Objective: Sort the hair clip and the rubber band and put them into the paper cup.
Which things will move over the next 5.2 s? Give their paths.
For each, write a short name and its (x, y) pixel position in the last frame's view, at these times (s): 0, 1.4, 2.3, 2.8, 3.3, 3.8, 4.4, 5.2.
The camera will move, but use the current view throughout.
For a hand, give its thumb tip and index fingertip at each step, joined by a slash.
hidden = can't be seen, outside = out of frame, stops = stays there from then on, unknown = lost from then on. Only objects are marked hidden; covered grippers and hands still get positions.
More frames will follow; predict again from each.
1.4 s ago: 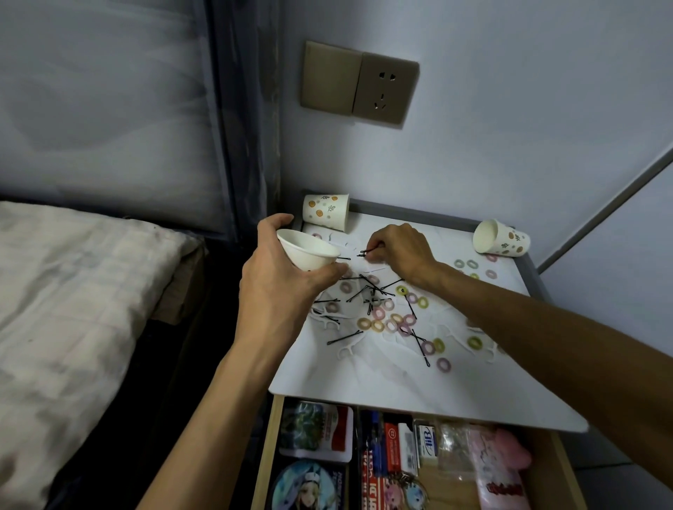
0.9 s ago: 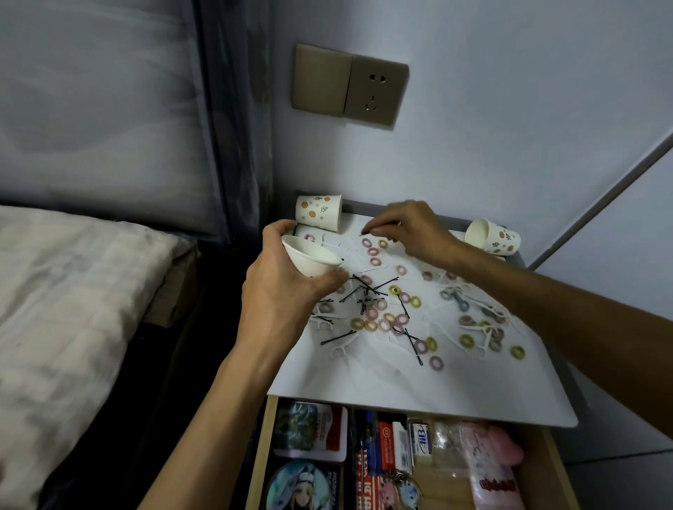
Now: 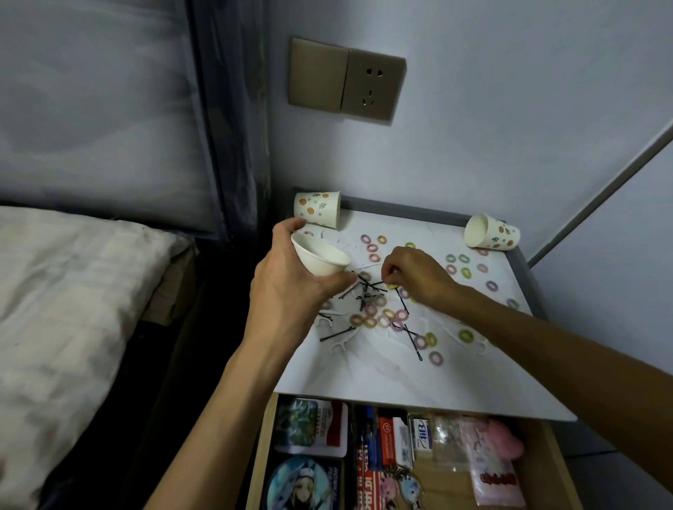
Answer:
patterned paper cup: (319, 258) (316, 257) (317, 255) (320, 257) (331, 266) (347, 267) stops
bunch of black bobby pins: (377, 283) (368, 276) (370, 282) (369, 282) (361, 233) hidden hidden hidden
bunch of black bobby pins: (403, 301) (403, 301) (403, 301) (403, 301) (403, 301) (404, 297) (416, 287) (407, 326)
left hand: (357, 272)/(308, 216) (356, 268)/(304, 214) (359, 264)/(305, 213) (361, 266)/(307, 217) (370, 285)/(322, 227) (384, 289)/(338, 227) (382, 285)/(333, 226) (386, 276)/(333, 222)
right hand: (391, 279)/(389, 285) (369, 270)/(370, 276) (374, 281)/(373, 280) (392, 278)/(384, 276) (370, 235)/(362, 236) (407, 287)/(415, 290) (436, 291)/(430, 289) (409, 324)/(420, 341)

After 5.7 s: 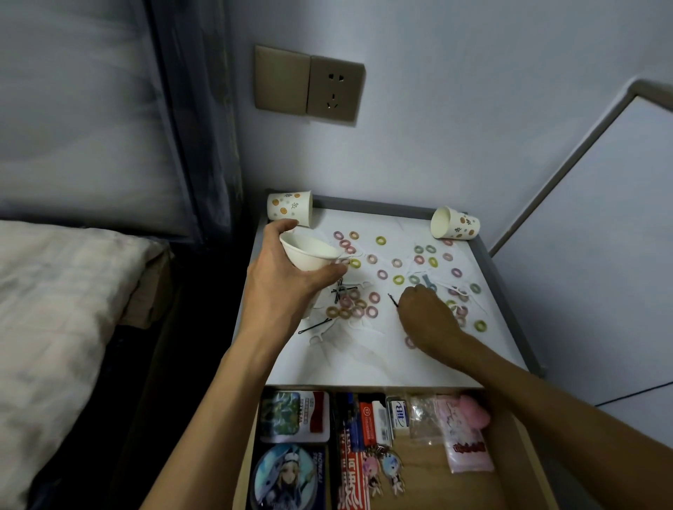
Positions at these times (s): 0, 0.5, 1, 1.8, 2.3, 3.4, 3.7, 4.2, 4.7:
patterned paper cup: (308, 254) (311, 256) (305, 250) (289, 244) (287, 244) (266, 247) (253, 243) (253, 243) (247, 242)
bunch of black bobby pins: (394, 301) (381, 226) hidden hidden hidden hidden hidden hidden hidden
bunch of black bobby pins: (342, 289) (342, 289) (342, 289) (348, 292) (341, 291) (325, 283) (317, 271) (322, 268) (319, 262)
left hand: (347, 264)/(297, 219) (348, 267)/(299, 219) (338, 263)/(290, 211) (327, 255)/(274, 205) (325, 254)/(272, 206) (302, 261)/(249, 206) (293, 253)/(237, 203) (293, 251)/(237, 202) (285, 249)/(227, 200)
right hand: (415, 309)/(409, 305) (393, 231)/(387, 234) (333, 229)/(327, 226) (361, 289)/(355, 283) (347, 286)/(342, 285) (328, 285)/(323, 281) (327, 287)/(329, 287) (330, 290)/(333, 281) (328, 262)/(328, 259)

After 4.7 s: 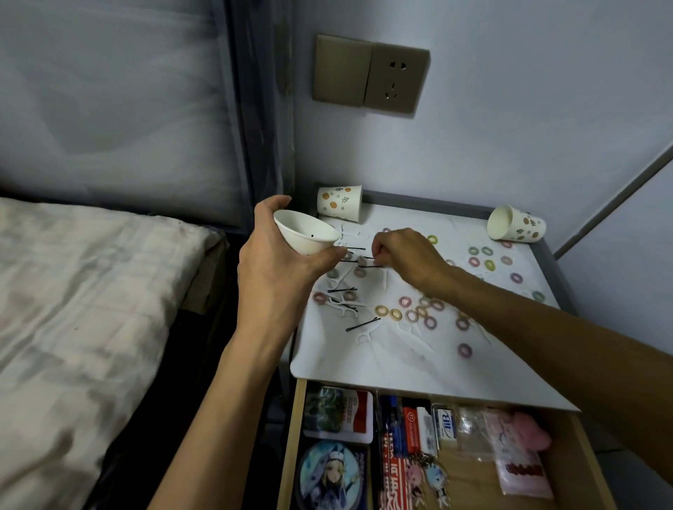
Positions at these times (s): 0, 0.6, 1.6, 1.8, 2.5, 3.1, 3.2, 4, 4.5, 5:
patterned paper cup: (306, 236) (296, 234) (299, 231) (301, 231) (322, 239) (289, 231) (287, 231) (294, 230) (301, 230) (302, 229)
bunch of black bobby pins: (369, 259) (365, 258) (354, 237) (348, 248) (330, 235) hidden hidden hidden hidden hidden
bunch of black bobby pins: hidden hidden hidden hidden hidden (329, 241) (327, 241) (370, 229) (380, 240) (379, 246)
left hand: (345, 245)/(289, 193) (337, 241)/(279, 195) (340, 237)/(283, 191) (340, 236)/(285, 191) (358, 250)/(305, 196) (330, 235)/(269, 191) (332, 235)/(269, 190) (334, 233)/(275, 190) (342, 235)/(282, 191) (343, 234)/(283, 190)
right hand: (378, 260)/(377, 256) (376, 255)/(372, 253) (362, 241)/(358, 238) (361, 248)/(358, 248) (334, 232)/(321, 228) (332, 246)/(332, 244) (333, 246)/(333, 244) (383, 237)/(377, 227) (383, 244)/(381, 232) (386, 254)/(375, 229)

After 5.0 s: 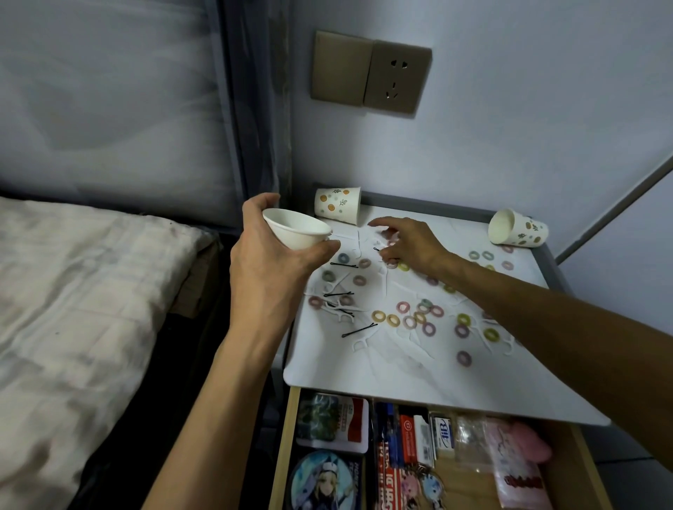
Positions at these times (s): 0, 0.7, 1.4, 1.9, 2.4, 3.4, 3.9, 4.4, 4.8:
patterned paper cup: (297, 232) (295, 230) (283, 231) (282, 229) (283, 232) (283, 234) (288, 234) stops
bunch of black bobby pins: (377, 249) (369, 249) (332, 263) (330, 273) (330, 293) (340, 279) (345, 284) (332, 305) (339, 292)
left hand: (339, 237)/(277, 191) (337, 236)/(276, 191) (327, 231)/(265, 192) (325, 232)/(262, 192) (325, 233)/(262, 192) (324, 244)/(265, 192) (330, 243)/(270, 192) stops
right hand: (384, 257)/(373, 232) (377, 250)/(378, 251) (341, 259)/(337, 259) (335, 278)/(334, 277) (345, 290)/(348, 290) (336, 289)/(337, 280) (347, 291)/(349, 283) (337, 307)/(338, 307) (345, 293)/(345, 295)

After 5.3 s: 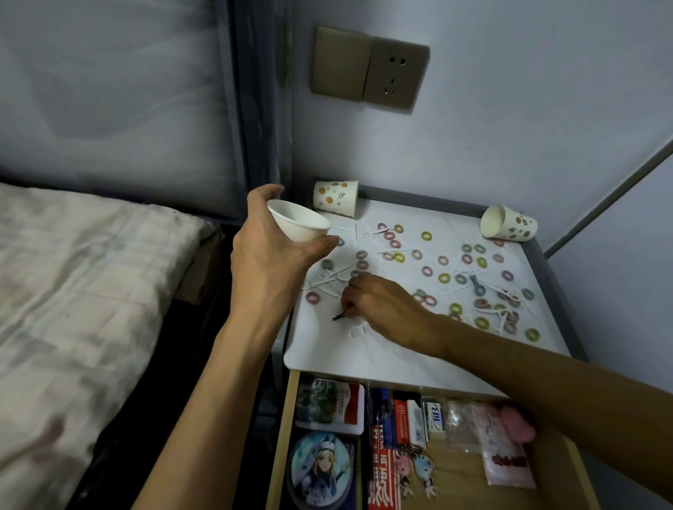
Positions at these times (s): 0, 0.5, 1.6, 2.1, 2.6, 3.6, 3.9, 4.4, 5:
patterned paper cup: (298, 224) (326, 236) (573, 486) outside outside outside stops
patterned paper cup: (509, 224) (509, 224) (509, 224) (509, 224) (509, 224) (493, 218) (499, 203) (455, 322) (440, 307)
bunch of black bobby pins: (340, 317) (330, 228) hidden hidden hidden hidden hidden hidden hidden
left hand: (339, 234)/(280, 182) (359, 255)/(313, 191) (514, 434)/(511, 453) outside outside/(550, 508) (426, 298)/(429, 294) (435, 293)/(425, 278) (498, 351)/(450, 265) (482, 329)/(428, 251)
right hand: (358, 308)/(347, 307) (337, 220)/(329, 215) (563, 425)/(586, 469) (640, 429)/(621, 435) (607, 432)/(588, 423) (512, 240)/(507, 227) (512, 237)/(512, 222) (507, 299)/(496, 302) (530, 300)/(534, 305)

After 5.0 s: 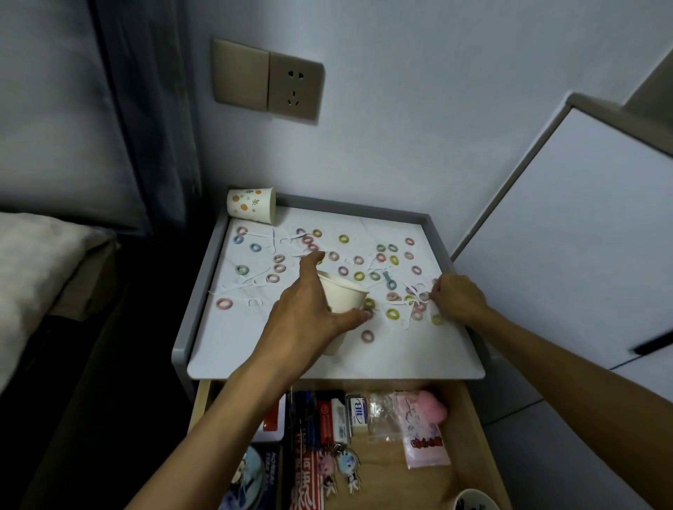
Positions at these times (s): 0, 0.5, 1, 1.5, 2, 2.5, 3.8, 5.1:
white dental floss picks: (416, 289) (409, 280) (403, 269) (407, 244) (354, 291) (353, 280) hidden hidden
white dental floss picks: (406, 305) (406, 305) (406, 305) (406, 305) (406, 305) (406, 305) (406, 305) (414, 291)
left hand: (370, 311)/(322, 244) (367, 308)/(321, 243) (370, 304)/(326, 244) (365, 304)/(320, 241) (365, 329)/(342, 246) (357, 325)/(342, 245) (373, 320)/(338, 238) (372, 316)/(336, 237)
right hand: (435, 290)/(440, 294) (400, 281)/(407, 277) (405, 277)/(410, 274) (412, 244)/(408, 243) (357, 289)/(343, 283) (357, 281)/(348, 268) (443, 293)/(446, 291) (416, 295)/(412, 288)

